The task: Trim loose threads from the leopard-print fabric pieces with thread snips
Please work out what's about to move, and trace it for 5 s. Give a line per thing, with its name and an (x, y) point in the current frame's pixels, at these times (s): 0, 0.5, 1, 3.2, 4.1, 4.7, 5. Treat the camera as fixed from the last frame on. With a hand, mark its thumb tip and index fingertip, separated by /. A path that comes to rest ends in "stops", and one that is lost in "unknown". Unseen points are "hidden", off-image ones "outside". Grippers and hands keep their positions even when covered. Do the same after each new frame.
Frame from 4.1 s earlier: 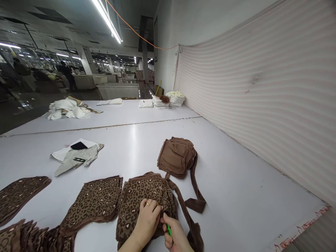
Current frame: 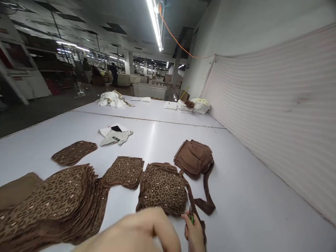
green thread snips: (191, 216) (187, 201) (189, 201) hidden (185, 195) (186, 214) (184, 213)
leopard-print fabric piece: (163, 189) (164, 185) (164, 184) (166, 183) stops
left hand: (139, 225)/(146, 217) (167, 197)/(173, 195) (173, 195)/(176, 198) (178, 188)/(178, 193) (177, 192)/(179, 194) stops
right hand: (185, 212)/(185, 212) (184, 200)/(184, 195) (186, 200)/(185, 194) unknown

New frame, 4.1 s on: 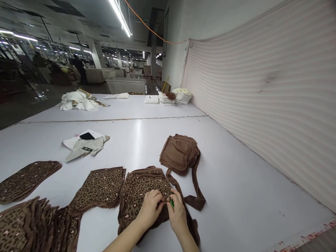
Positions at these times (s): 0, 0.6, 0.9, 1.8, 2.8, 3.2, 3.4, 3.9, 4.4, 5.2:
green thread snips: (171, 202) (173, 226) (171, 226) (171, 225) (169, 225) (169, 227) (171, 225) (174, 220) (178, 215) (14, 247)
leopard-print fabric piece: (145, 194) (146, 195) (146, 194) (147, 194) (147, 195) (147, 195) (147, 194) (150, 199) (146, 215) outside
left hand: (162, 201)/(164, 203) (163, 200)/(164, 203) (163, 202)/(165, 204) (163, 208)/(164, 211) (162, 209)/(164, 212) (162, 209)/(164, 213) (162, 204)/(163, 207) (142, 201)/(138, 194) (121, 207)/(120, 211) outside
right hand: (171, 201)/(168, 200) (172, 210)/(167, 217) (172, 207)/(165, 215) (169, 207)/(165, 218) (169, 211)/(165, 219) (169, 212)/(165, 220) unknown

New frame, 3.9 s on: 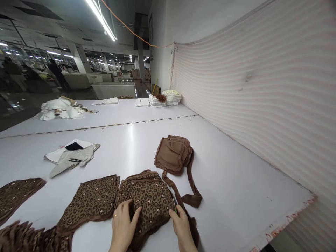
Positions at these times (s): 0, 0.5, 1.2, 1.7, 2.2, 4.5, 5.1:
green thread snips: (173, 221) (176, 215) outside outside (126, 232) (168, 211) (167, 218)
leopard-print fabric piece: (147, 204) (144, 220) outside outside outside stops
leopard-print fabric piece: hidden hidden (131, 205) (131, 205) (131, 205) (141, 196) (142, 200)
left hand: (139, 207)/(134, 201) (117, 217)/(116, 221) outside outside outside (155, 200)/(157, 199) (154, 202)/(158, 203)

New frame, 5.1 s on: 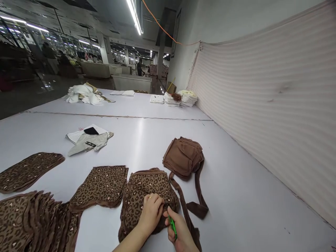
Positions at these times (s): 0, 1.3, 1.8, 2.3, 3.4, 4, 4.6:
green thread snips: (172, 223) hidden (177, 210) (168, 227) (50, 249) (177, 216) (169, 203)
leopard-print fabric piece: (149, 197) (149, 196) (150, 200) (127, 231) outside (2, 215) (2, 215)
leopard-print fabric piece: hidden hidden hidden (141, 196) (141, 196) (146, 197) (149, 193)
left hand: (160, 203)/(164, 205) (161, 202)/(163, 204) (132, 209)/(126, 210) (83, 236)/(92, 228) outside (133, 224)/(139, 220) (155, 205)/(160, 198)

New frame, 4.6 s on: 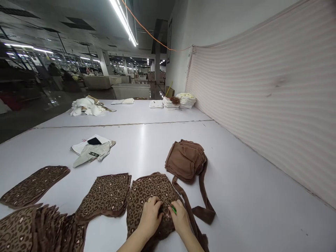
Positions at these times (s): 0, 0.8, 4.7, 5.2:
green thread snips: (173, 209) (172, 212) (87, 178) (115, 159)
left hand: (159, 212)/(164, 204) (162, 203)/(165, 205) outside (88, 164)/(89, 158)
right hand: (172, 206)/(170, 208) (171, 207)/(170, 215) (89, 177)/(96, 179) (118, 159)/(122, 157)

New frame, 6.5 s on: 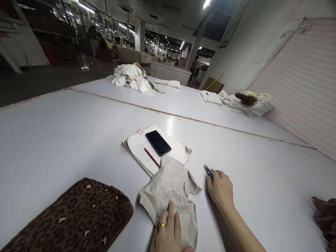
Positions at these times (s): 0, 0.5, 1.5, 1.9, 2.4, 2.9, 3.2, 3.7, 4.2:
light gray cloth: (171, 196) (172, 202) (162, 212) (159, 222) stops
red pencil: (152, 157) (152, 157) (152, 157) (152, 157) (150, 186) (149, 167) stops
clipped paper notepad: (155, 149) (155, 149) (157, 158) (160, 168) stops
black smartphone: (158, 143) (158, 143) (158, 143) (160, 153) stops
left hand: (187, 244)/(176, 212) (181, 231)/(184, 228) (172, 216)/(174, 207) (170, 216)/(168, 195) (170, 217)/(168, 194) (174, 220)/(168, 194) stops
right hand: (209, 175)/(209, 171) (185, 189)/(180, 179) (172, 181)/(166, 175) (165, 175)/(154, 169) (163, 173)/(159, 174) (153, 164)/(157, 169) (152, 168)/(156, 173) stops

